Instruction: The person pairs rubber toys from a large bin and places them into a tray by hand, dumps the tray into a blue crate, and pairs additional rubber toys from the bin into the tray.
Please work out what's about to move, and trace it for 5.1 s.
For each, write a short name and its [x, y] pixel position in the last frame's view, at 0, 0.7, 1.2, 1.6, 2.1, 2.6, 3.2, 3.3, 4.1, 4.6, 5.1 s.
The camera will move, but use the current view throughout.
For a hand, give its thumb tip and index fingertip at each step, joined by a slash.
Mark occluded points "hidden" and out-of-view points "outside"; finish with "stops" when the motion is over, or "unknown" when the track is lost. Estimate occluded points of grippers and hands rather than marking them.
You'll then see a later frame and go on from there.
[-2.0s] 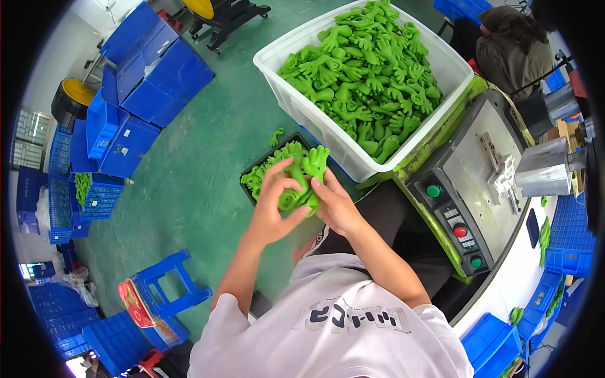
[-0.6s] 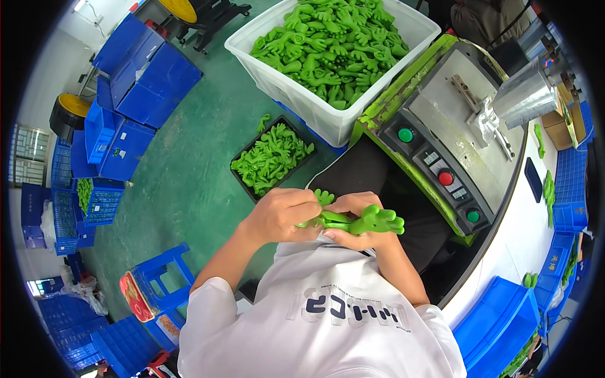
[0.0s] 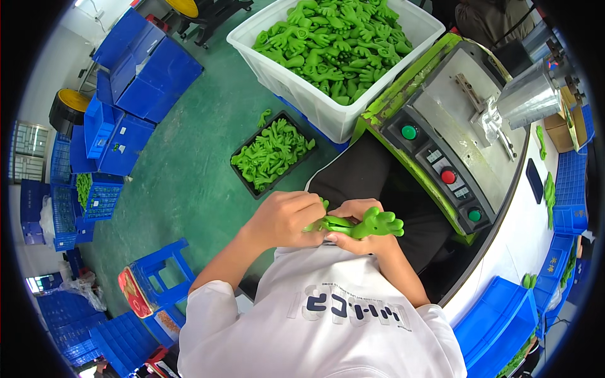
green rubber toy hands: [359, 224] [351, 229] [285, 161] hidden hidden hidden hidden hidden hidden hidden hidden
green rubber toy hand: hidden hidden hidden hidden hidden hidden [306, 39] [315, 30] [362, 76] [381, 92] [331, 118]
green rubber toy hand: hidden hidden hidden hidden hidden hidden hidden hidden hidden [325, 45] [305, 107]
left hand: [326, 232]/[315, 218] [314, 237]/[307, 226] [273, 170]/[264, 171] [257, 151]/[252, 154] [276, 185]/[274, 174] [277, 31]/[272, 27] [284, 53]/[286, 48] [283, 53]/[284, 49] [282, 71]/[280, 60] [326, 59]/[324, 40] [312, 148]/[315, 107]
right hand: [328, 239]/[335, 220] [318, 244]/[324, 228] [322, 199]/[326, 182] [331, 189]/[331, 180] [307, 58]/[307, 56] [316, 86]/[318, 79] [307, 49]/[311, 37] [313, 36]/[318, 25] [373, 72]/[370, 64] [364, 95]/[373, 81] [325, 149]/[322, 132]

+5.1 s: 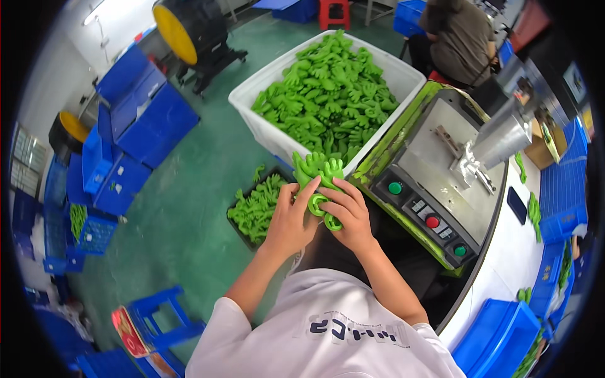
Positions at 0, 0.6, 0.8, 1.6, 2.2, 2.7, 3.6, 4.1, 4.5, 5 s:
green rubber toy hand: [330, 189] [281, 231] [264, 220] hidden hidden hidden hidden hidden hidden hidden
green rubber toy hand: [308, 180] [276, 233] [263, 223] hidden hidden hidden hidden hidden hidden hidden
green rubber toy hand: hidden hidden hidden hidden hidden [291, 102] [338, 195] [320, 200] [284, 219] hidden
green rubber toy hand: hidden hidden hidden hidden hidden [320, 146] [360, 159] [336, 212] [289, 221] hidden
left hand: [314, 214]/[317, 180] [282, 245]/[275, 226] [268, 233]/[258, 214] [287, 122]/[292, 115] [303, 141]/[304, 120] [299, 103]/[297, 104] [341, 212]/[330, 196] [327, 214]/[316, 199] [284, 224]/[284, 215] [247, 249]/[243, 250]
right hand: [325, 215]/[324, 203] [284, 239]/[278, 228] [267, 227]/[261, 217] [321, 131]/[325, 124] [334, 176]/[331, 159] [314, 153]/[317, 143] [343, 193]/[347, 177] [349, 222]/[341, 202] [295, 236]/[286, 218] [281, 223]/[278, 213]

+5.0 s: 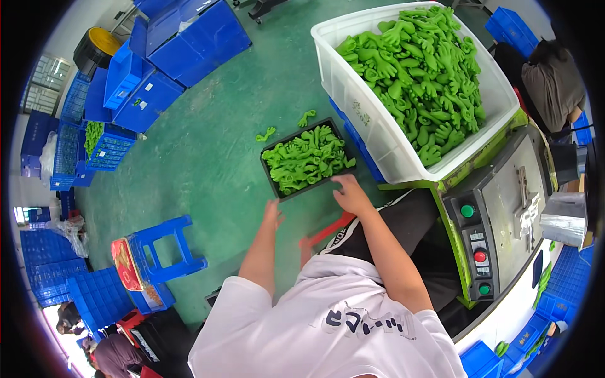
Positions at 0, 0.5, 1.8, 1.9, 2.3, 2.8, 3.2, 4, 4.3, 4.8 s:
green rubber toy hand: hidden hidden hidden [412, 79] [424, 88] [431, 119] [430, 144] [390, 182] [330, 207] [294, 166]
green rubber toy hand: hidden hidden hidden hidden [439, 102] [451, 135] [452, 161] [431, 206] [349, 210] hidden
left hand: [278, 200]/[272, 199] [292, 202]/[288, 192] [408, 88]/[411, 79] [413, 87]/[415, 76] [417, 99]/[421, 85] [425, 146]/[438, 132] [415, 174]/[442, 163] [379, 209]/[401, 199] [333, 209]/[332, 195] [299, 172]/[295, 160]
right hand: [334, 191]/[333, 178] [338, 189]/[339, 180] [439, 121]/[443, 105] [440, 120]/[445, 105] [432, 116]/[442, 103] [436, 159]/[446, 137] [440, 179]/[455, 163] [448, 198]/[448, 186] [345, 204]/[346, 195] [349, 167]/[356, 160]

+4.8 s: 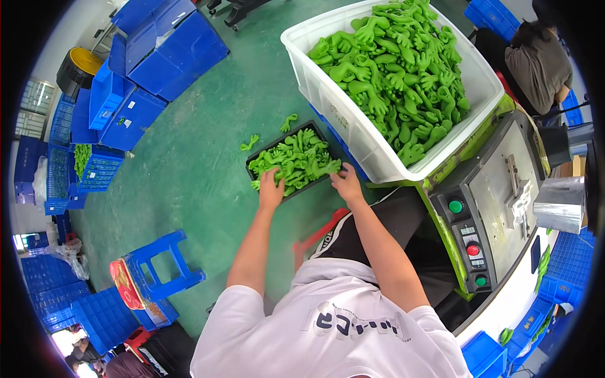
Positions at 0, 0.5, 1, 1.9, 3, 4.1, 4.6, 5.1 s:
bunch of green rubber toy hands: hidden hidden hidden hidden [427, 171] [356, 182] [363, 220] [306, 207]
left hand: [284, 182]/[278, 171] [293, 202]/[292, 193] [375, 84]/[388, 76] [387, 82]/[374, 73] [428, 169]/[440, 154] [357, 192]/[360, 175] [357, 230]/[359, 214] [298, 204]/[309, 205]
right hand: [332, 173]/[339, 165] [334, 194]/[337, 182] [428, 92]/[436, 77] [417, 97]/[421, 79] [445, 146]/[439, 148] [451, 190]/[442, 170] [391, 205]/[381, 203] [308, 190]/[304, 193]

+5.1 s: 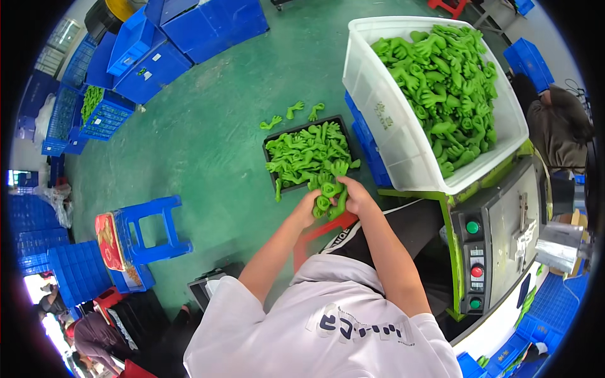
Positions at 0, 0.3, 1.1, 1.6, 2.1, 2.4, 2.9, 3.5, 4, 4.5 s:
bunch of green rubber toy hands: [330, 193] [311, 169] hidden hidden hidden hidden hidden hidden hidden hidden
bunch of green rubber toy hands: hidden hidden hidden hidden [435, 81] [431, 81] [468, 98] [473, 215] [439, 237] [403, 246]
left hand: [323, 188]/[333, 192] [298, 167]/[306, 170] [332, 174]/[334, 167] [432, 75]/[440, 66] [412, 73]/[415, 51] [417, 76]/[426, 59] [455, 87]/[446, 76] [459, 218]/[465, 185] [426, 239]/[421, 195] [399, 233]/[406, 218]
right hand: [336, 176]/[331, 178] [324, 148]/[319, 151] [481, 109]/[478, 98] [441, 136]/[444, 112] [455, 100]/[456, 87] [444, 107]/[444, 92] [476, 106]/[476, 97] [478, 225]/[482, 203] [444, 258]/[457, 239] [408, 267]/[414, 259]

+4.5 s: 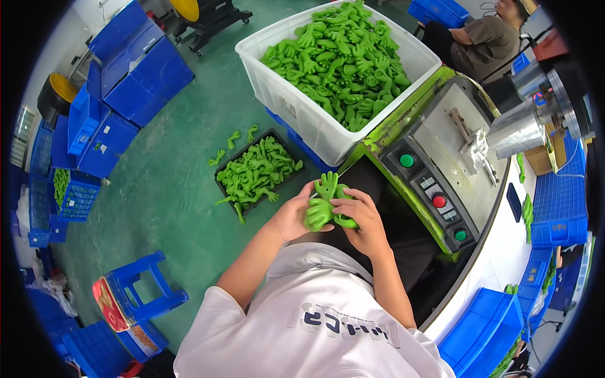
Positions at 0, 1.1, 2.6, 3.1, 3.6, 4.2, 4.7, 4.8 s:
left hand: [315, 193]/[325, 181] [254, 242]/[249, 240] [293, 240]/[292, 240] [296, 207]/[295, 209] [255, 182]/[259, 192] [258, 260]/[262, 267] [194, 282]/[206, 296] [173, 279]/[186, 293]
right hand: [343, 222]/[337, 209] [296, 174]/[299, 167] [344, 207]/[341, 199] [343, 170]/[343, 168] [363, 194]/[359, 192] [377, 207]/[372, 204] [306, 211]/[307, 207] [271, 225]/[276, 221]

